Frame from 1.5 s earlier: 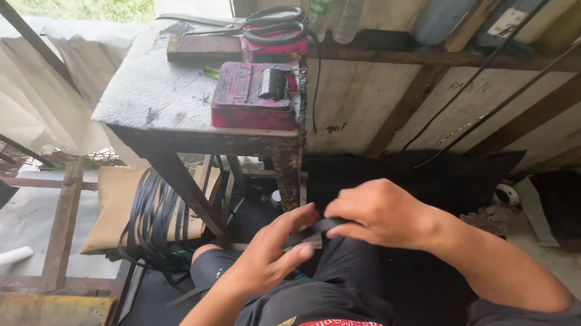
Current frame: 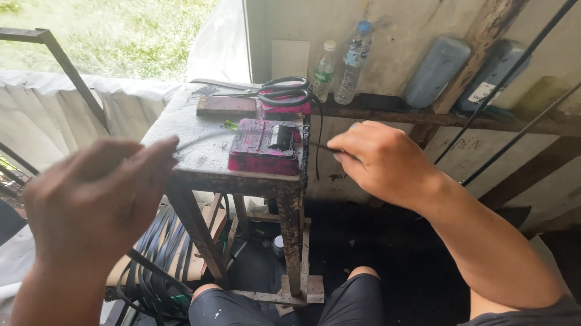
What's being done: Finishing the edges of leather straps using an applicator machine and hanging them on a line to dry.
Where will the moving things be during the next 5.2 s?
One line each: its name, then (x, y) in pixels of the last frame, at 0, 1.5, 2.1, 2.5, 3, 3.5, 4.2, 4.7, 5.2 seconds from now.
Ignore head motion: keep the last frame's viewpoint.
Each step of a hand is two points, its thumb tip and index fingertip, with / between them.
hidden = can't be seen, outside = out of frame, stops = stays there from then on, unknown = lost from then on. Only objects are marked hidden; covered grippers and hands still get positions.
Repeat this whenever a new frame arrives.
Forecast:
black leather strap: (150, 265) (231, 57) (199, 59) (149, 86) (125, 118) (101, 100) (166, 117) stops
left hand: (174, 157)/(174, 151) (169, 38)/(198, 59) (139, 55)/(149, 71) (113, 94)/(118, 81) (79, 122)/(92, 97) unknown
right hand: (339, 154)/(331, 148) (286, 127)/(287, 116) (286, 126)/(278, 110) (280, 123)/(264, 112) (273, 128)/(262, 127) (270, 127)/(260, 126) (273, 130)/(264, 132) (281, 130)/(272, 133) (298, 131)/(288, 134)

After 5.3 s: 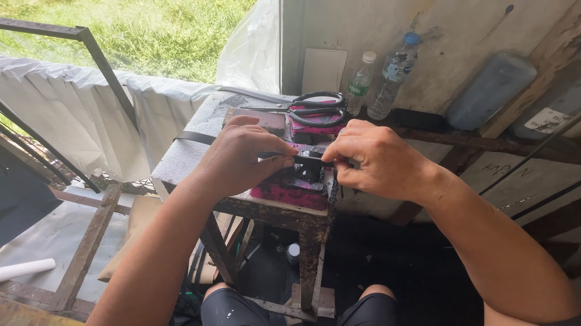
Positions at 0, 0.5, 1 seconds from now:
right hand: (336, 161)/(324, 164) (360, 164)/(350, 167) (389, 168)/(381, 168)

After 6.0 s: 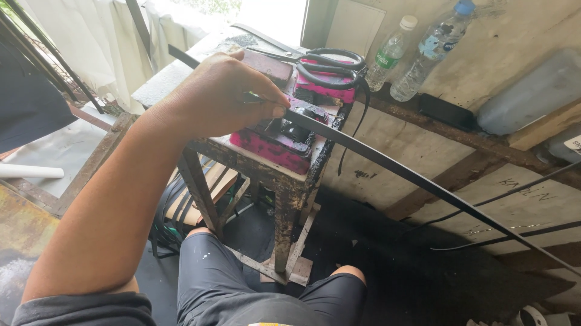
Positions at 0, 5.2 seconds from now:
black leather strap: (399, 169) outside
left hand: (281, 108)/(287, 111) (381, 107)/(375, 116)

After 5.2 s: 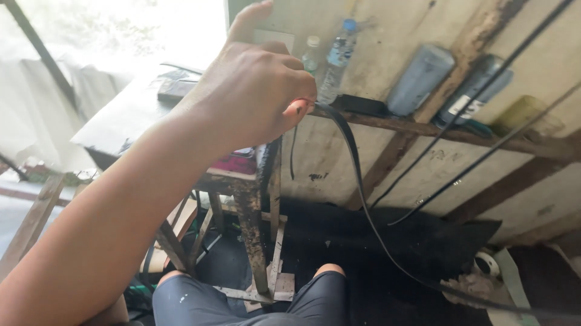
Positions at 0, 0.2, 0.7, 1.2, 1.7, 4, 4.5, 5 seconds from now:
black leather strap: (390, 256) (412, 262) (428, 304) (460, 280) outside outside outside hidden
left hand: (304, 104)/(302, 112) (335, 100)/(317, 110) (418, 105)/(394, 126) outside/(557, 93) outside unknown

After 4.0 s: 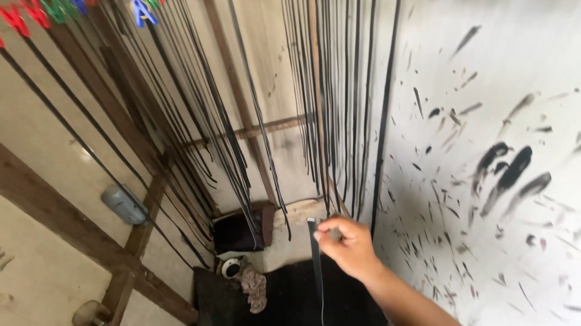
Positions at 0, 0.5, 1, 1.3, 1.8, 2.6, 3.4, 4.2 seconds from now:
black leather strap: (319, 276) (345, 256) (375, 217) (383, 191) (397, 139) (409, 110) (412, 100) (412, 97)
right hand: (317, 233)/(318, 234) (355, 196)/(359, 190) (386, 172)/(392, 165) (401, 145)/(403, 141) (416, 106)/(418, 102) (436, 53)/(436, 50) (441, 22)/(442, 20) (442, 11)/(445, 10)

